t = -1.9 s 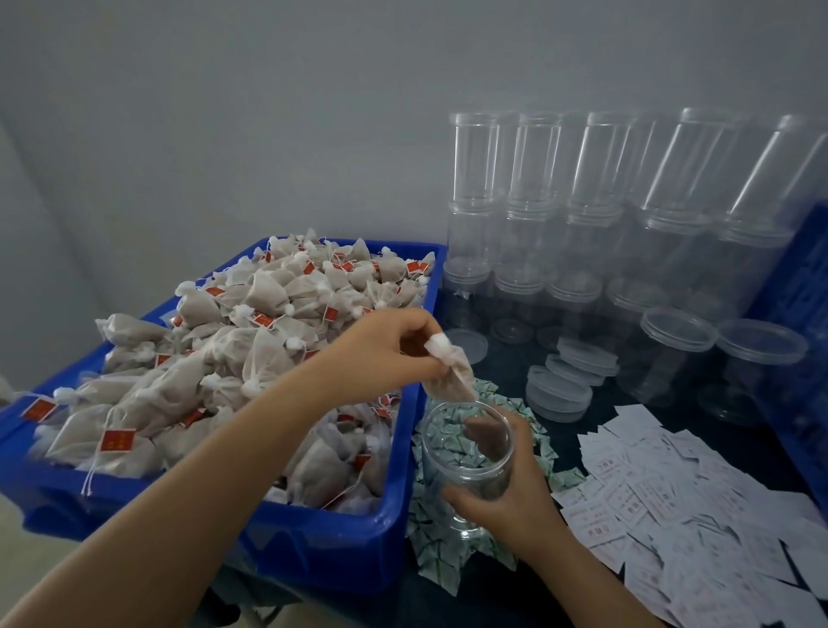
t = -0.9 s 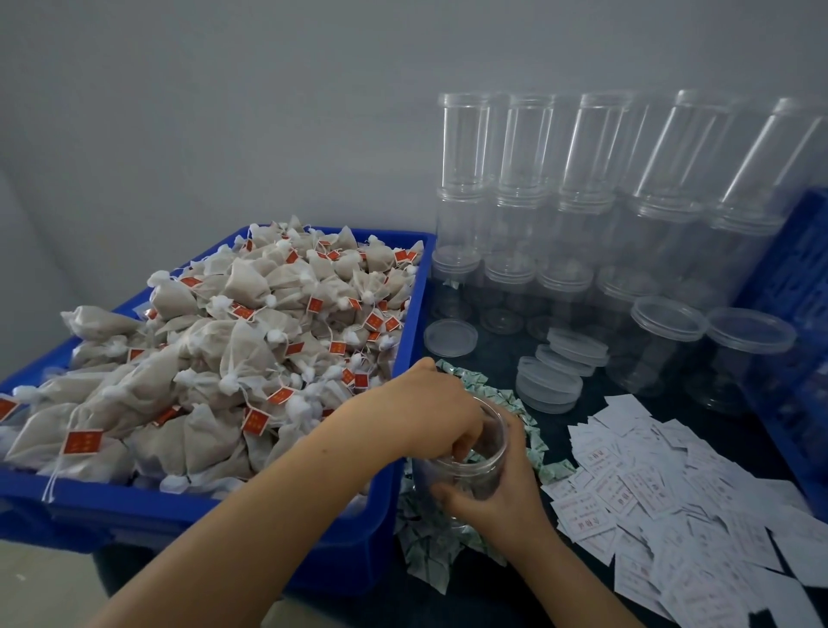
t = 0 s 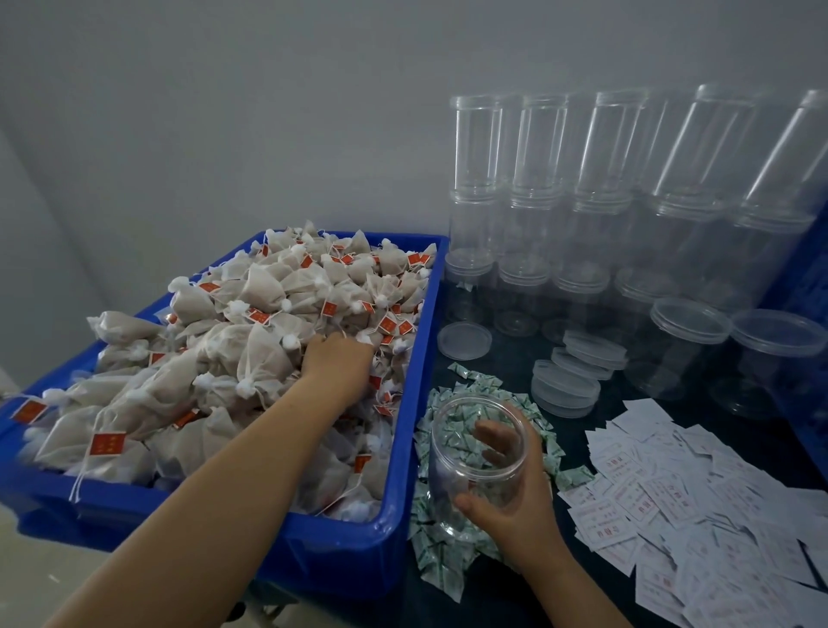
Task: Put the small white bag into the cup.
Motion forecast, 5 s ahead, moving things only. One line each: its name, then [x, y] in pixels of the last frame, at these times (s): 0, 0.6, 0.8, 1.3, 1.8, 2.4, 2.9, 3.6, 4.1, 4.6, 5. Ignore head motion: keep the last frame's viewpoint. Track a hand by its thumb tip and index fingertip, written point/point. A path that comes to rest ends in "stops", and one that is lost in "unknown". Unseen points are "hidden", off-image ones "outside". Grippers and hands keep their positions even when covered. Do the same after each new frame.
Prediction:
small white tea bag: hidden hidden hidden [412, 318] [477, 411] [502, 463] [491, 486] [489, 493] stops
small white tea bag: hidden hidden hidden hidden hidden hidden hidden hidden hidden [389, 375] [389, 333]
left hand: [368, 374]/[363, 351] [365, 360]/[368, 359] [375, 349]/[371, 352] [400, 302]/[409, 283] [479, 394]/[494, 382] [496, 446]/[509, 438] [491, 453]/[514, 435] [371, 382]/[364, 377] [368, 406]/[359, 393] [376, 365]/[373, 368] [399, 331]/[383, 346]
right hand: [444, 500]/[492, 404] [445, 502]/[494, 405] [444, 502]/[494, 405] [444, 502]/[493, 405] [446, 490]/[496, 402] [447, 480]/[495, 400] [446, 476]/[490, 401] [447, 502]/[495, 406] [448, 499]/[496, 406] stops

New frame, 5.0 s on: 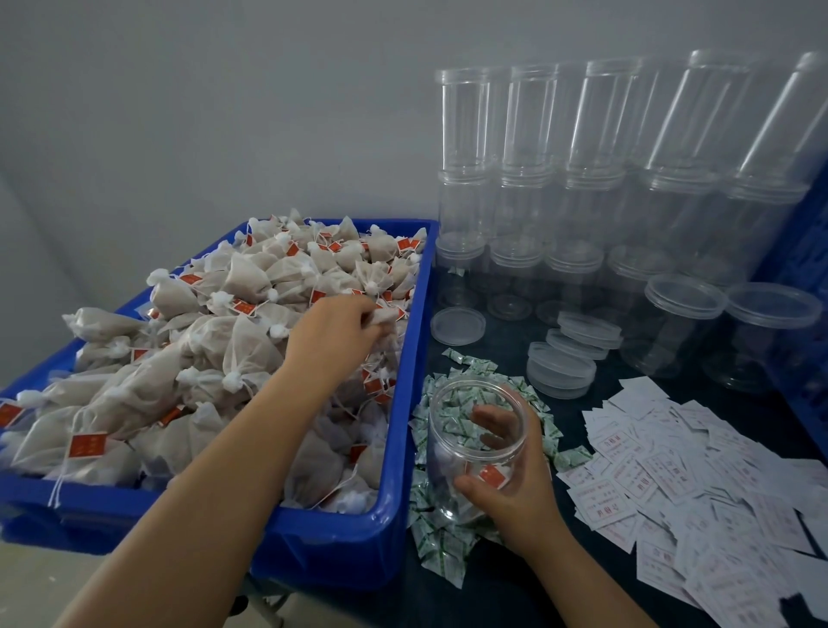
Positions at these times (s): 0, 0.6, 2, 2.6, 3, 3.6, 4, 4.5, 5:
small white tea bag: [380, 320] [449, 338] [484, 450] [485, 453] stops
small white tea bag: hidden hidden hidden hidden hidden hidden [378, 356] [401, 311] [471, 390]
left hand: [390, 317]/[375, 333] [458, 338]/[474, 327] [458, 333]/[445, 342] [375, 400]/[370, 387] [382, 420]/[372, 407] [384, 378]/[367, 381] [380, 320]/[367, 335] [385, 266]/[378, 285] [478, 350]/[464, 355]

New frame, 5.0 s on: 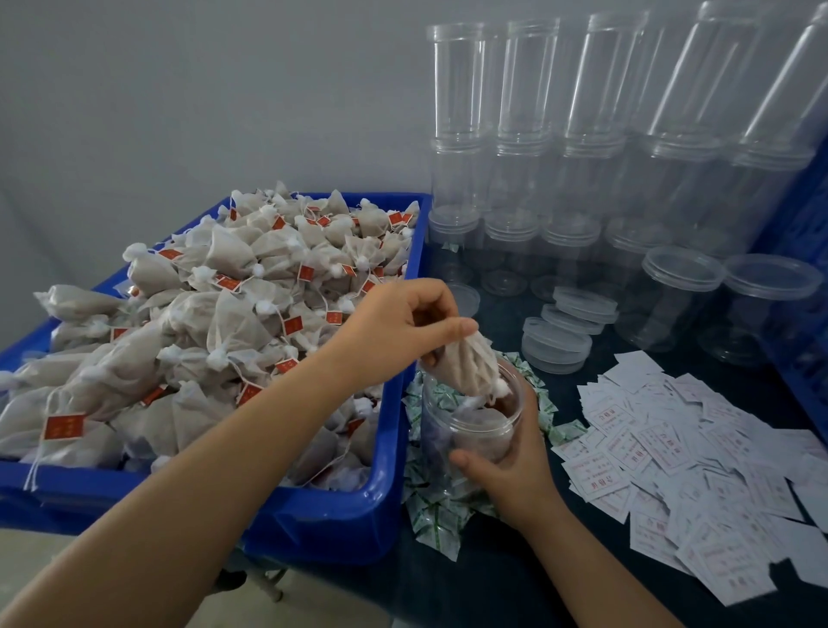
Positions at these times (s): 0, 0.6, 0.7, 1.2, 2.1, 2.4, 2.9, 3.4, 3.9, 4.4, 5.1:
small white tea bag: [466, 364] [477, 400] [476, 401] [471, 405] [473, 406] [472, 405] [472, 405] [472, 406] hidden hidden hidden
small white tea bag: hidden hidden hidden hidden hidden hidden [374, 315] [417, 280] [478, 373] [483, 409] [481, 410]
left hand: [472, 323]/[458, 328] [499, 360]/[515, 339] [507, 396]/[504, 395] [442, 287]/[437, 302] [385, 374]/[381, 370] [387, 358]/[390, 347] [383, 297]/[370, 299] [414, 267]/[416, 267] [480, 357]/[483, 340] [478, 395]/[492, 381] [501, 417]/[437, 433]

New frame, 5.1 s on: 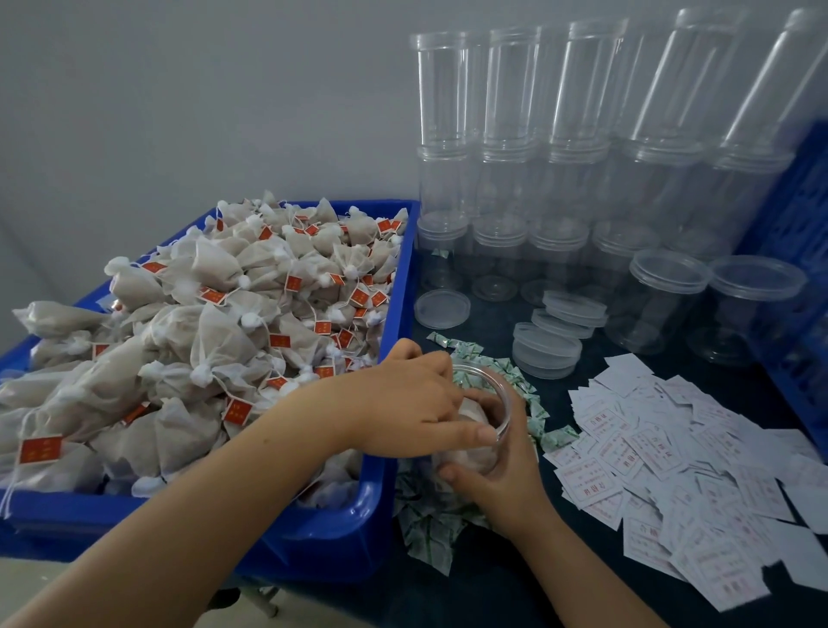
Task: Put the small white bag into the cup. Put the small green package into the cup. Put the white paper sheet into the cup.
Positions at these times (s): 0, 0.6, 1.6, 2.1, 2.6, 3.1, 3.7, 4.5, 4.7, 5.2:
clear plastic cup: [466, 440] [468, 427] [491, 414] [490, 427] [487, 429] [501, 414] [810, 450] outside [818, 501] [819, 506]
small white tea bag: [471, 420] [466, 418] [493, 406] [493, 413] [491, 427] [507, 411] hidden hidden hidden hidden
small green packet: hidden hidden [502, 318] [517, 371] [485, 410] [500, 396] [819, 429] outside [825, 471] [822, 472]
white paper slip with red print: hidden hidden hidden hidden hidden hidden hidden [636, 408] [683, 396] outside
left hand: [491, 427]/[428, 443] [475, 311]/[476, 313] [502, 320]/[500, 313] [513, 380]/[517, 365] [503, 386]/[510, 393] [504, 290]/[505, 317] [665, 425]/[633, 392] [646, 415]/[640, 412] [692, 373]/[690, 370] outside
right hand: [435, 465]/[473, 373] [434, 462]/[484, 369] [451, 456]/[509, 365] [454, 441]/[511, 361] [448, 439]/[505, 358] [463, 441]/[521, 352] [761, 442]/outside [792, 514]/outside [767, 499]/outside [767, 493]/outside

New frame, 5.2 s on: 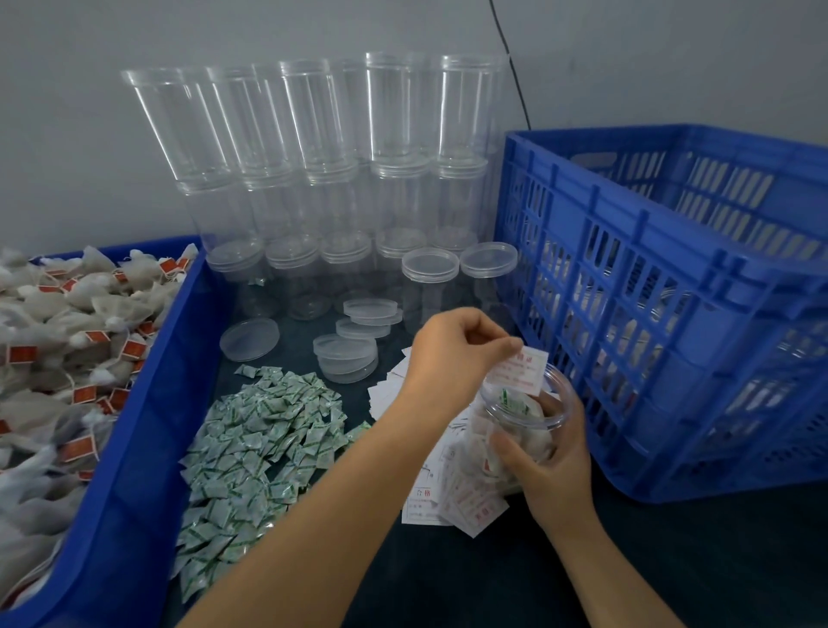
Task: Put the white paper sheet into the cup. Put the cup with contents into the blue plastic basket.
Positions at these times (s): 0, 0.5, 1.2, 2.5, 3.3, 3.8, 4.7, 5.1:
clear plastic cup: [516, 430] [518, 427] [520, 427] [601, 120] hidden hidden hidden hidden
white paper slip with red print: [519, 369] [519, 403] [518, 396] [643, 77] hidden hidden hidden hidden
left hand: [521, 341]/[510, 346] [530, 362]/[509, 367] [524, 409]/[472, 335] [568, 315]/[502, 231] [541, 315]/[530, 295] [507, 321]/[498, 299] [308, 338]/[307, 328] [315, 339]/[317, 321]
right hand: [484, 432]/[542, 373] [489, 439]/[547, 372] [486, 436]/[548, 371] [625, 17]/[584, 9] [637, 264]/[651, 237] [635, 288]/[639, 291] [401, 248]/[445, 239] [395, 273]/[449, 249]

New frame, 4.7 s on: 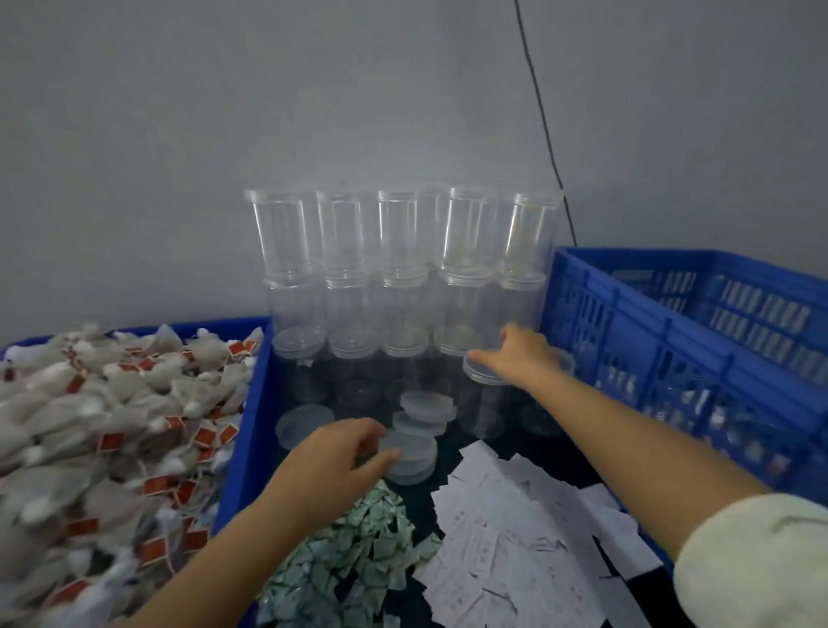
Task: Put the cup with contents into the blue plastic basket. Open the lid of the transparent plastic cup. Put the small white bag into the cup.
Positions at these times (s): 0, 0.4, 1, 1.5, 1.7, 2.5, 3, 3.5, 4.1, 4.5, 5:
clear plastic cup: [485, 400] [484, 394] [421, 412] [416, 477] [408, 475] [421, 490] [384, 421] [397, 438] [413, 444] [332, 530] [315, 573]
translucent round plastic lid: [488, 368] [485, 361] [462, 387] [451, 474] [448, 465] [512, 401] [491, 410] [480, 421] [475, 439] stops
left hand: [401, 446]/[392, 432] [407, 447]/[401, 425] [420, 463]/[404, 393] [409, 509]/[431, 417] [428, 519]/[417, 410] [417, 490]/[437, 453] [406, 458]/[368, 386] [417, 477]/[377, 398] [427, 496]/[391, 404] [230, 469]/[269, 424] [183, 488]/[194, 453]
right hand: [468, 350]/[505, 342] [456, 371]/[503, 348] [436, 363]/[461, 374] [436, 422]/[422, 489] [432, 419]/[429, 443] [495, 411]/[483, 352] [469, 413]/[506, 396] [466, 427]/[500, 411] [390, 478]/[417, 397] [290, 601]/[336, 466] outside/[310, 503]

